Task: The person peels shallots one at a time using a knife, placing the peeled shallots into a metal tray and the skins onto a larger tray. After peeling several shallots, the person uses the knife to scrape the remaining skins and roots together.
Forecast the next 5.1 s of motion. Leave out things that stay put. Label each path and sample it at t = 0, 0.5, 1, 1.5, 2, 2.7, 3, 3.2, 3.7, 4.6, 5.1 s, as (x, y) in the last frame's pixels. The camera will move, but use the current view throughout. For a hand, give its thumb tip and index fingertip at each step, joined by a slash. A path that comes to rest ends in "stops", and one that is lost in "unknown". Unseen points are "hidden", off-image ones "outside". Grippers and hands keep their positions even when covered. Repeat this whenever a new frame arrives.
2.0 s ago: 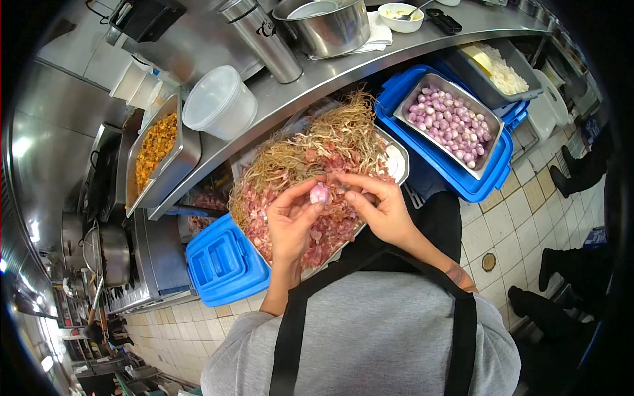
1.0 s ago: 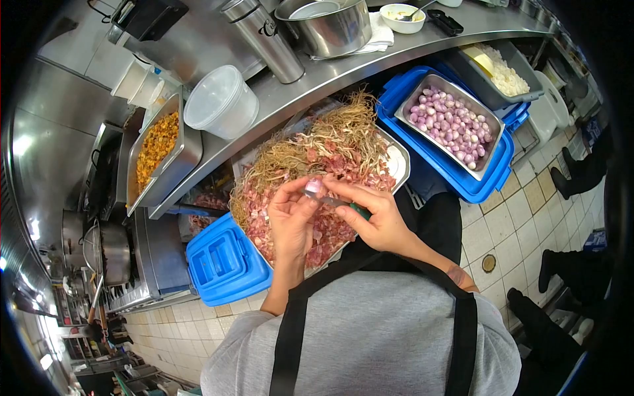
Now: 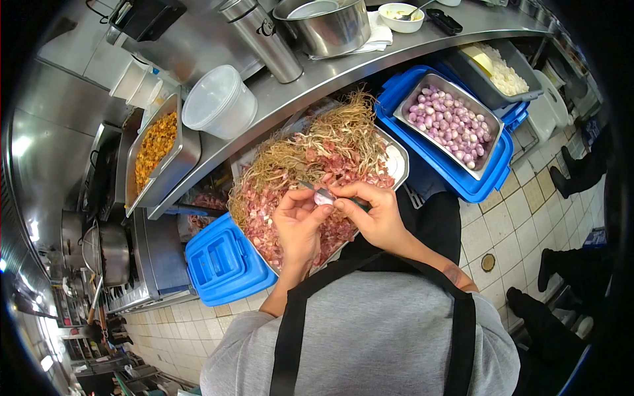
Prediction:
green-handled paring knife: (335, 196) (344, 194) (351, 192) (357, 191) (357, 186) (359, 190) (356, 192) (359, 192) (338, 194) (339, 210) (335, 208)
small purple shallot: (323, 197) (351, 190) (463, 116) hidden hidden hidden hidden hidden hidden hidden hidden
left hand: (328, 208)/(312, 193) (349, 195)/(348, 178) (440, 117)/(428, 100) (309, 193)/(308, 195) (303, 186)/(290, 172) (308, 188)/(299, 174) (310, 188)/(304, 187) (311, 191)/(308, 192) (309, 193)/(308, 188) (310, 196)/(305, 190) (315, 199)/(309, 194)
right hand: (339, 203)/(334, 190) (372, 183)/(366, 173) (366, 203)/(361, 192) (362, 200)/(356, 184) (362, 196)/(366, 189) (363, 199)/(361, 185) (362, 200)/(361, 189) (361, 199)/(359, 188) (332, 195)/(328, 185) (327, 196)/(319, 189) (325, 196)/(321, 194)

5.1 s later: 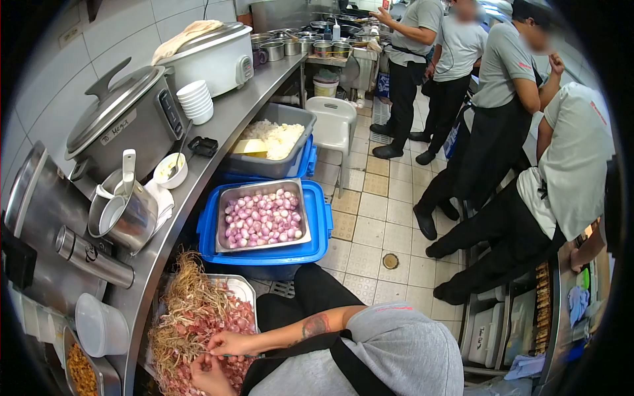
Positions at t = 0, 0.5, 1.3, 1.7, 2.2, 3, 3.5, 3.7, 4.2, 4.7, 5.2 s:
green-handled paring knife: (226, 354) (227, 349) (229, 349) (221, 347) (219, 349) (210, 349) (206, 347) (207, 346) (210, 340) (223, 343) (220, 346)
small purple shallot: (207, 360) (208, 354) (201, 353) (201, 354) (201, 354) (197, 355) (200, 352) (200, 352) (205, 345) (207, 346) (201, 345)
left hand: (210, 358)/(203, 358) (211, 356)/(204, 352) (194, 357)/(188, 351) (199, 354)/(197, 353) (200, 355)/(197, 354) (204, 355)/(190, 353) (207, 354)/(195, 352) (206, 354)/(195, 351) (210, 348)/(200, 346) (213, 351)/(199, 342) (205, 347)/(193, 337)
right hand: (212, 352)/(210, 352) (214, 345)/(214, 348) (211, 344)/(207, 345) (213, 354)/(200, 345) (213, 354)/(202, 348) (209, 354)/(195, 343) (208, 350)/(201, 344) (209, 350)/(204, 344) (210, 344)/(208, 339) (212, 338)/(212, 341) (208, 340)/(206, 340)

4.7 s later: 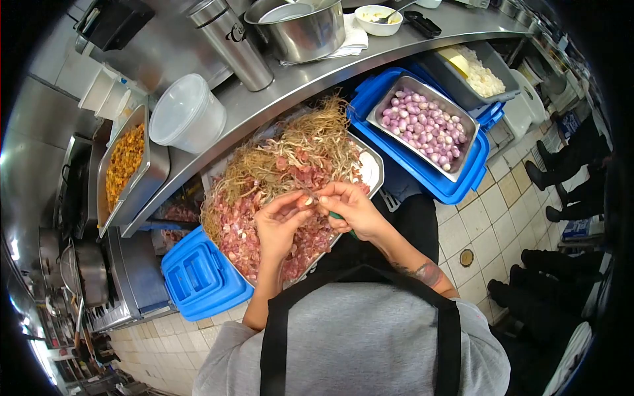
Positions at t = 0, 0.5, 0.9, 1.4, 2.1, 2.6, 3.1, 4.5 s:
green-handled paring knife: (331, 212) (324, 213) (321, 194) (313, 211) (327, 191) (313, 217) (317, 215) (324, 217)
small purple shallot: (305, 202) (300, 196) (293, 199) (289, 203) (292, 204) stops
left hand: (307, 211)/(300, 192) (304, 201)/(297, 183) (299, 207)/(288, 189) (298, 211)/(284, 195) (295, 215)/(284, 191) (299, 219)/(288, 197) (297, 217)/(287, 195) (292, 219)/(284, 195)
right hand: (324, 199)/(319, 202) (318, 198)/(314, 196) (322, 200)/(319, 186) (318, 218)/(305, 197) (326, 199)/(317, 184) (320, 225)/(308, 206) (320, 222)/(308, 203) (319, 208)/(303, 198)

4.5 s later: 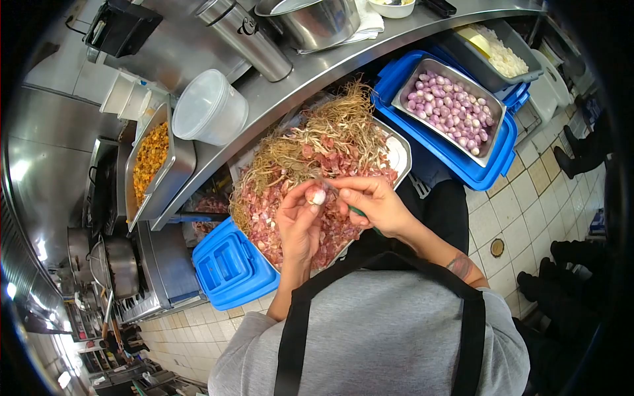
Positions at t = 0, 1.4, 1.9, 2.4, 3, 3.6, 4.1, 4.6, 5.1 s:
green-handled paring knife: (348, 203) (351, 182) (334, 205) (354, 176) (334, 200) (335, 203) (346, 194) (334, 207) (343, 203)
right hand: (343, 194)/(326, 184) (348, 186)/(340, 171) (342, 212)/(327, 195) (351, 183)/(341, 168) (339, 207)/(328, 188) (340, 211)/(327, 190) (347, 200)/(334, 189) (341, 214)/(326, 187) (345, 204)/(330, 192)

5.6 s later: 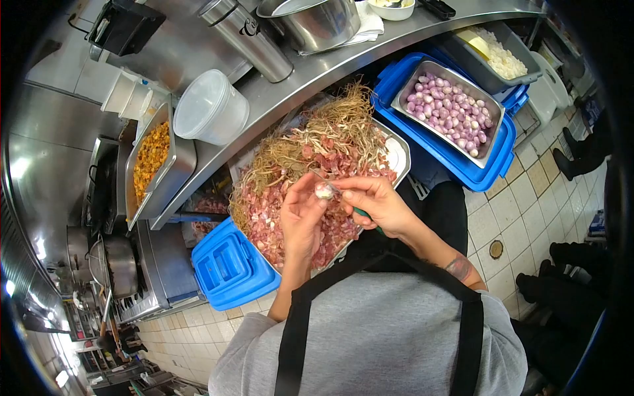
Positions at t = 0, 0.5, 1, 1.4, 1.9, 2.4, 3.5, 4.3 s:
green-handled paring knife: (351, 204) (352, 202) (362, 186) (338, 203) (356, 192) (340, 201) (344, 197) (358, 174)
small purple shallot: (324, 191) (324, 190) (314, 192) (317, 196) (321, 197) (322, 206) (325, 200) (336, 197)
left hand: (327, 199)/(313, 174) (326, 199)/(321, 178) (318, 202)/(309, 181) (323, 206)/(310, 187) (322, 209)/(310, 183) (325, 214)/(316, 194) (328, 212)/(318, 190) (336, 206)/(329, 180)
right hand: (347, 194)/(331, 186) (352, 191)/(334, 185) (359, 178)/(349, 164) (343, 210)/(330, 188) (355, 184)/(342, 170) (346, 212)/(332, 190) (349, 207)/(333, 190) (361, 180)/(354, 165)

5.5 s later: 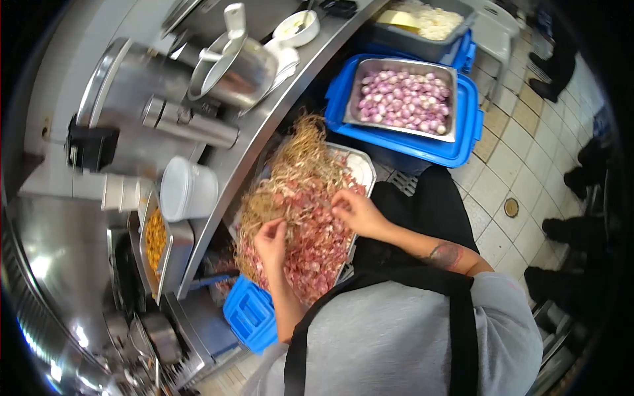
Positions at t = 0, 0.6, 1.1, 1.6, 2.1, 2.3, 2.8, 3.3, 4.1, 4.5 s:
green-handled paring knife: (342, 206) (336, 204) (334, 206) (334, 206) (301, 231) (292, 233) (293, 234) (301, 222) (285, 240) (293, 238)
left hand: (283, 223)/(282, 220) (272, 220)/(267, 204) (295, 225)/(293, 241) (297, 221)/(290, 216) (285, 234)/(277, 232) (286, 239)/(277, 237) (288, 239)/(282, 238) (287, 239)/(274, 231) (286, 246)/(271, 240) (287, 248)/(278, 233)
right hand: (335, 212)/(335, 208) (335, 208)/(331, 200) (332, 211)/(332, 204) (333, 212)/(331, 206) (303, 237)/(300, 229) (292, 241)/(287, 233) (290, 238)/(289, 236) (295, 223)/(294, 223) (291, 245)/(284, 234) (293, 240)/(289, 236)

